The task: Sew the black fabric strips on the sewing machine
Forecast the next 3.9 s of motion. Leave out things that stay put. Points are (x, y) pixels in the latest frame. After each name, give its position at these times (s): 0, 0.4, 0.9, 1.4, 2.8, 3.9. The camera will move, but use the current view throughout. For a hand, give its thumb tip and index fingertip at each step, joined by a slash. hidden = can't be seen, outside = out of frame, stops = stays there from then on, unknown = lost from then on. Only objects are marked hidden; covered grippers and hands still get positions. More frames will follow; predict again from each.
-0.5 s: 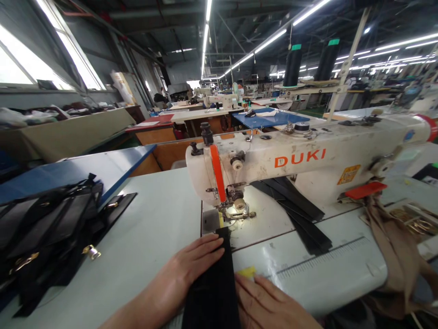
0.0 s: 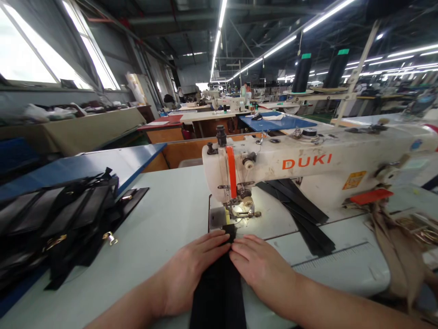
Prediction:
black zippered fabric panel: (219, 285) (224, 275) (221, 259) (220, 258) (224, 260) (224, 262)
left hand: (217, 284)/(236, 250) (220, 262)/(234, 240) (220, 243)/(233, 226) (217, 241)/(233, 224) (215, 318)/(239, 307) (210, 322)/(242, 307)
right hand: (233, 262)/(229, 257) (232, 251)/(229, 247) (235, 237)/(229, 235) (234, 236)/(229, 232) outside/(246, 328) (259, 315)/(244, 311)

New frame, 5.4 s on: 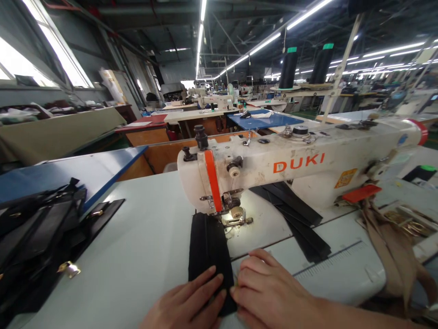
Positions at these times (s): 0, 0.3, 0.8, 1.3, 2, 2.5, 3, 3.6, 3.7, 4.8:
black zippered fabric panel: (209, 256) (209, 239) (210, 227) (200, 216) (188, 268) outside (171, 293) (170, 276) (169, 274) (158, 311)
black fabric strip: hidden hidden hidden hidden hidden hidden hidden hidden (299, 212) (203, 325)
right hand: (234, 312)/(237, 304) (230, 278)/(234, 278) (225, 246)/(229, 244) (232, 242)/(231, 249) (238, 265)/(234, 275) (214, 301)/(204, 283) (199, 280)/(196, 288) (285, 202)/(287, 193) (292, 197)/(294, 191) (195, 268)/(194, 276)

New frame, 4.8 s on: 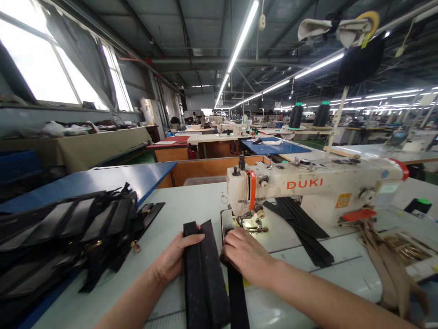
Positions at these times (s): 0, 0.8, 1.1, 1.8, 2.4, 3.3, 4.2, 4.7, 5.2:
black zippered fabric panel: (205, 277) (210, 279) (196, 326) (229, 299) (236, 285) (237, 273) (238, 283) stops
black fabric strip: (236, 291) (240, 267) (240, 267) (245, 272) (252, 269) (248, 262) (251, 271) (252, 274) (251, 276)
right hand: (226, 255)/(225, 262) (191, 327)/outside outside (224, 313)/(237, 263) (249, 293)/(233, 274) (245, 295)/(230, 280) (249, 296)/(233, 282) (264, 295)/(255, 283) (243, 272)/(242, 269)

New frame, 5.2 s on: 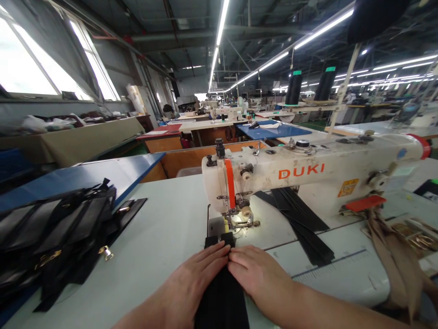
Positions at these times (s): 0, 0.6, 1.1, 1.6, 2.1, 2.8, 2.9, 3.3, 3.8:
black zippered fabric panel: (222, 292) (225, 275) (222, 269) (225, 287) (224, 280) (226, 281) (227, 281) (226, 285) (224, 287)
black fabric strip: (236, 283) (238, 273) (235, 267) (238, 282) stops
left hand: (211, 300)/(233, 260) (217, 260)/(234, 243) (218, 253)/(232, 237) (204, 276)/(232, 257) outside/(241, 328) outside outside/(244, 328) outside/(237, 307) outside
right hand: (229, 275)/(228, 272) (231, 252)/(229, 250) (232, 249)/(228, 245) (234, 250)/(227, 245) (258, 302)/(242, 301) outside outside outside outside

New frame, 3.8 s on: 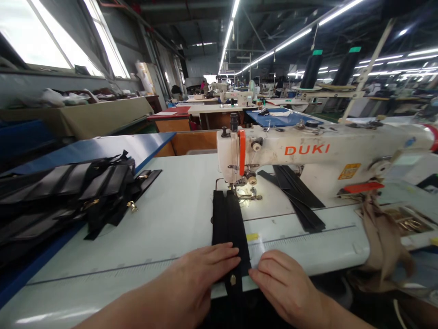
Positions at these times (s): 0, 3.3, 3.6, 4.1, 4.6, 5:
black zippered fabric panel: (229, 235) (225, 201) (224, 195) (217, 186) (206, 208) (195, 196)
black fabric strip: (240, 232) (234, 202) (232, 195) (224, 187) (215, 204) (204, 193)
left hand: (197, 292)/(243, 264) (215, 220)/(236, 214) (216, 208)/(233, 201) (216, 206)/(231, 199) (187, 247)/(204, 242) (177, 205)/(178, 211)
right hand: (263, 282)/(249, 277) (241, 221)/(245, 222) (240, 207)/(240, 208) (245, 208)/(245, 214) (246, 213)/(247, 223) (247, 214)/(247, 223)

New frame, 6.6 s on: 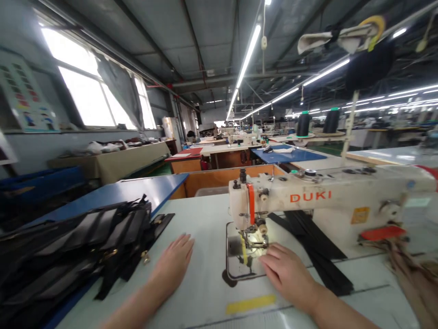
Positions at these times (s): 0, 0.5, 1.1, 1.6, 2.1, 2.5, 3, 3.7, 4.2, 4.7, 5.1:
black fabric strip: hidden (315, 243) (332, 244) outside (233, 287) (233, 293) (235, 284) (250, 307) stops
black zippered fabric panel: (157, 227) (157, 227) (157, 227) (157, 227) (157, 227) (157, 227) (158, 227) (180, 269) outside outside (224, 327)
left hand: (190, 250)/(195, 243) (202, 248)/(204, 239) (200, 248)/(203, 242) unknown
right hand: (268, 261)/(268, 272) (302, 233)/(302, 225) (322, 226)/(317, 217) (307, 305)/(289, 308) (241, 313)/(230, 306) (250, 309)/(233, 305) (251, 308)/(233, 302) (242, 282)/(235, 260) outside outside outside

